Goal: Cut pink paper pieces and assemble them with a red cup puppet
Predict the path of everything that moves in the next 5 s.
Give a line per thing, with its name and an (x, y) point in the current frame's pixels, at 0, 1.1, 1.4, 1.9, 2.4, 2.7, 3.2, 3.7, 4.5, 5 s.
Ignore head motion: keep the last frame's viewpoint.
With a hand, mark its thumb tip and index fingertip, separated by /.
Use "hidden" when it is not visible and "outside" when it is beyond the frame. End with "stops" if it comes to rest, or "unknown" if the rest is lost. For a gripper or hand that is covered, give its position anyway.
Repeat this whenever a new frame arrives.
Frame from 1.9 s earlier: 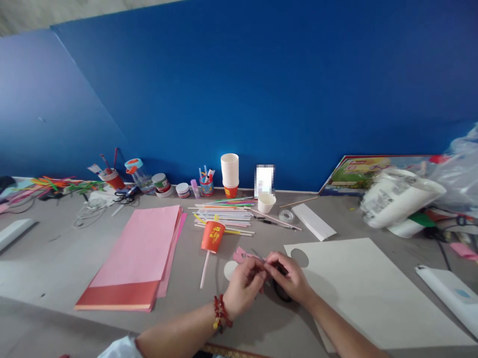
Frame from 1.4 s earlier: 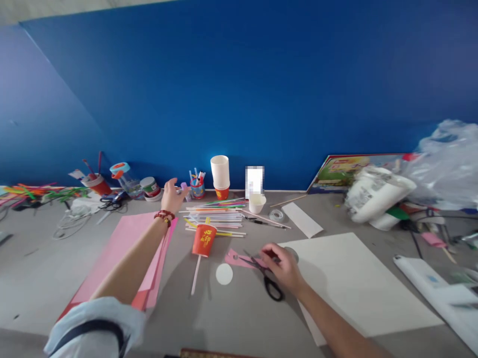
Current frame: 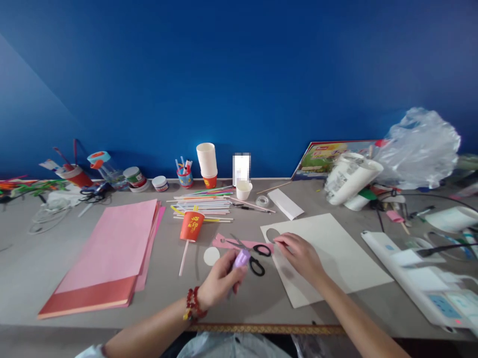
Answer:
glue stick: (237, 271) (240, 268) (238, 265) (247, 271) (239, 280) (238, 261) (238, 253) (239, 245) (254, 244) (260, 241)
purple glue stick cap: (242, 259) (245, 259) (242, 256) (253, 265) (304, 228) (270, 233) (257, 231) (249, 217) stops
small pink paper cutout: (273, 242) (264, 229) stops
left hand: (247, 265)/(244, 266) (247, 264)/(246, 268) (245, 261)/(244, 266) (253, 284)/(252, 253) (250, 284)/(247, 285) (243, 263)/(245, 260) (245, 256)/(244, 247) (246, 248)/(242, 242) (256, 245)/(252, 239) (255, 245)/(255, 235)
right hand: (280, 241)/(275, 244) (270, 230)/(261, 230) (274, 228)/(265, 227) (241, 273)/(245, 270) (294, 221)/(290, 229) (262, 229)/(263, 232) (258, 233)/(253, 224) (248, 220)/(247, 212) (256, 252)/(254, 251) (264, 243)/(259, 238)

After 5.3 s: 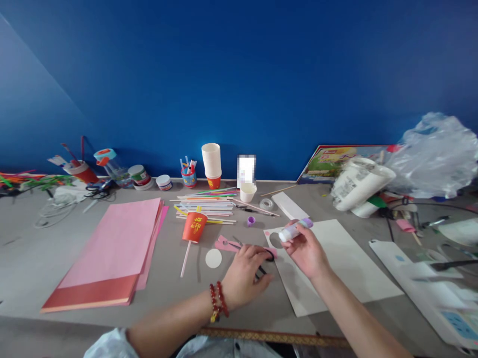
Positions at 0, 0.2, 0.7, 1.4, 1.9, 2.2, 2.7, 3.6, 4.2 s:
glue stick: (294, 230) (291, 230) (265, 250) (280, 242) (280, 228) (279, 229) stops
left hand: (272, 276)/(277, 257) (272, 270)/(275, 254) (265, 255)/(263, 246) (275, 270)/(272, 252) (287, 276)/(273, 243) (287, 274)/(272, 243) (288, 276)/(272, 243) stops
right hand: (293, 224)/(291, 226) (293, 225)/(290, 226) (272, 248)/(268, 250) (284, 243)/(280, 244) (276, 227)/(279, 227) (274, 229)/(277, 228) stops

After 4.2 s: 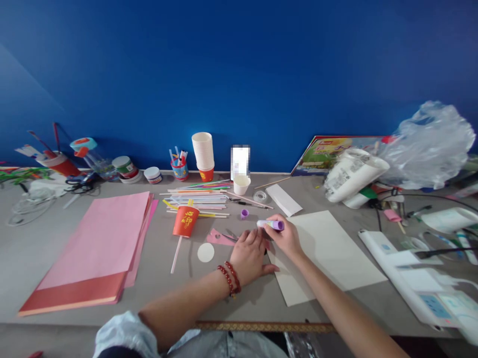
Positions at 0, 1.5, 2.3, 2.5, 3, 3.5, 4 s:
glue stick: (272, 225) (248, 205) stops
small pink paper cutout: (260, 228) hidden (260, 227) (260, 227) (259, 227) (260, 228) (259, 238)
left hand: (280, 270)/(265, 236) (280, 269)/(265, 236) (277, 267)/(266, 236) (276, 263)/(266, 234) (259, 237)/(261, 230) (257, 229)/(259, 232) (258, 239)/(258, 244)
right hand: (264, 223)/(267, 222) (243, 209)/(248, 206) (265, 227)/(260, 227) (264, 227)/(260, 227) (264, 229)/(261, 227) (262, 231)/(261, 228) (263, 239)/(263, 234)

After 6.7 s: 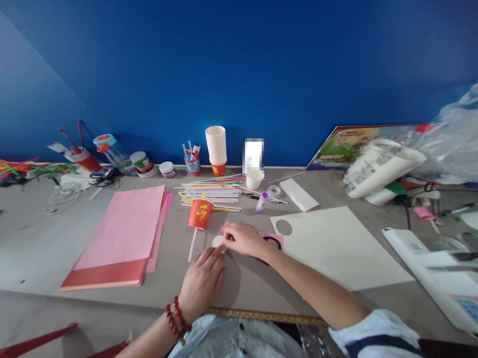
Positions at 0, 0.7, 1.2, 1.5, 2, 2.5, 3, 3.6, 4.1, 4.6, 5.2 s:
black-handled scissors: (270, 245) (270, 245) (270, 245) (270, 245) (270, 245) (270, 245) (270, 245) (270, 245) (268, 251) (269, 251) (280, 267)
pink paper strip: (263, 237) (263, 237) (263, 237) (263, 237) (263, 237) (263, 237) (235, 232) (242, 235) (257, 237) (257, 240) (261, 240)
left hand: (222, 268)/(228, 258) (226, 270)/(227, 259) (227, 272)/(229, 257) (227, 272)/(227, 257) (228, 272)/(229, 256) (239, 262)/(243, 260) (238, 262)/(238, 267) (243, 234)/(240, 233) (246, 229)/(244, 228) (244, 224)/(240, 220) (243, 222)/(239, 219)
right hand: (227, 240)/(229, 244) (231, 240)/(224, 244) (229, 247)/(223, 245) (234, 241)/(223, 236) (287, 222)/(284, 226) (259, 230)/(253, 230) (236, 224)/(232, 226) (246, 230)/(243, 232) (268, 253)/(269, 248) (276, 255)/(277, 253) (274, 271)/(281, 274)

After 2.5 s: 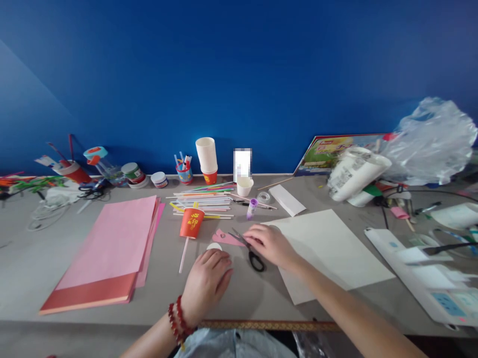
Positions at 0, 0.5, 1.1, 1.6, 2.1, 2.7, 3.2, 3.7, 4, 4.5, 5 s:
black-handled scissors: (252, 253) (252, 253) (252, 253) (253, 255) (255, 255) (263, 269) (258, 263) (258, 262) (259, 261) (259, 259) (256, 243)
pink paper strip: (234, 240) (226, 240) (233, 244) (248, 245) (246, 248) (250, 246) (250, 246) (250, 247) (250, 246) stops
left hand: (229, 270)/(234, 267) (229, 269)/(229, 275) (234, 241)/(231, 240) (236, 235)/(235, 235) (234, 230)/(231, 227) (232, 229)/(229, 226) (236, 234)/(234, 229) (238, 234)/(235, 226) (237, 233)/(235, 226) (235, 234)/(234, 226) (233, 234)/(230, 225)
right hand: (249, 236)/(243, 236) (227, 232)/(224, 234) (237, 237)/(234, 239) (259, 259)/(260, 254) (267, 261)/(267, 258) (263, 276)/(271, 279) (256, 271)/(266, 275) (256, 266)/(265, 272) (257, 266)/(266, 272) (258, 264)/(270, 271) (265, 249)/(266, 245)

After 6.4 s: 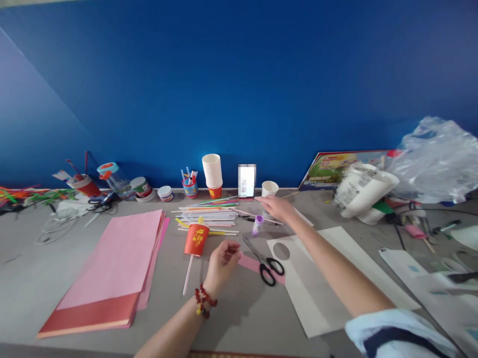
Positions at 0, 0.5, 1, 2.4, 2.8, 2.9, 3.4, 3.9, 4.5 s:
small pink paper cutout: (238, 250) (237, 249) (236, 249) (237, 250) (237, 250) (238, 250) (237, 250) (241, 255) (252, 264)
left hand: (242, 253)/(239, 248) (240, 251)/(237, 247) (238, 250)/(236, 245) (239, 251)/(237, 247) (239, 252)/(238, 247) (239, 252)/(238, 247) (239, 252)/(238, 248) (245, 257)/(241, 255) (249, 262)/(246, 261)
right hand: (266, 202)/(259, 197) (261, 203)/(246, 198) (262, 202)/(247, 197) (268, 202)/(251, 196) (269, 202)/(251, 193) (269, 203)/(251, 191) (269, 203)/(252, 190) (284, 225)/(278, 220) (258, 256)/(261, 262)

